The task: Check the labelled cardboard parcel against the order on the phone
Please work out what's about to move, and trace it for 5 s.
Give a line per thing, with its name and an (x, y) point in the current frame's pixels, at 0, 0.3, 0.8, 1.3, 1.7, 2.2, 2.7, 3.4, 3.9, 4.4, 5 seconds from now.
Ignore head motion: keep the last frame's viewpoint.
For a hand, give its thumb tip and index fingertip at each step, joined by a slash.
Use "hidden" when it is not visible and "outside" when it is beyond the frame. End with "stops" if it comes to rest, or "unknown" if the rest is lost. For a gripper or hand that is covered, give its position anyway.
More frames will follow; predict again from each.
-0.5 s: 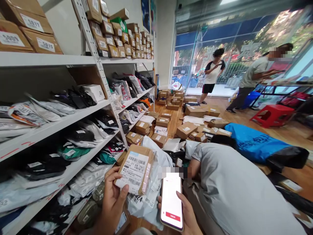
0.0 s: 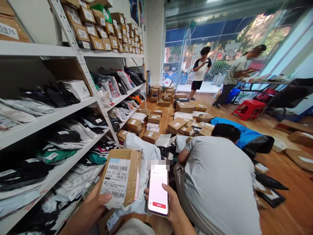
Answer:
labelled cardboard parcel with pale plastic mailer: (120, 177) (118, 186) (121, 183) (121, 176) (130, 182) (163, 215) outside (234, 227) (241, 214) outside (262, 203)
smartphone with lit screen: (158, 189) (156, 187) (157, 189) (164, 200) (161, 213) outside outside outside outside outside outside
left hand: (112, 190)/(113, 171) (115, 192)/(114, 174) (119, 183)/(117, 169) (121, 175)/(120, 165) (130, 180)/(131, 173) (165, 217)/(164, 204) outside (239, 231)/(231, 219) (247, 217)/(236, 207) outside/(277, 233) (275, 206)/(253, 191)
right hand: (160, 182)/(150, 184) (157, 182)/(149, 183) (158, 180)/(150, 182) (164, 212)/(167, 186) (156, 230)/(169, 200) outside outside outside outside outside outside

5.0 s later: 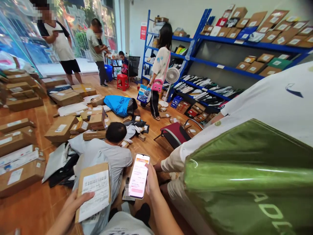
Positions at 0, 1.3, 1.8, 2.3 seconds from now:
labelled cardboard parcel with pale plastic mailer: (93, 191) (120, 151) (134, 149) hidden
smartphone with lit screen: (139, 176) (149, 120) (162, 127) (167, 131)
left hand: (95, 190)/(94, 179) (116, 140)/(116, 140) (128, 124)/(124, 121) (133, 125)/(129, 123)
right hand: (145, 164)/(143, 163) (155, 113)/(148, 114) (168, 123)/(162, 122) (172, 126)/(167, 126)

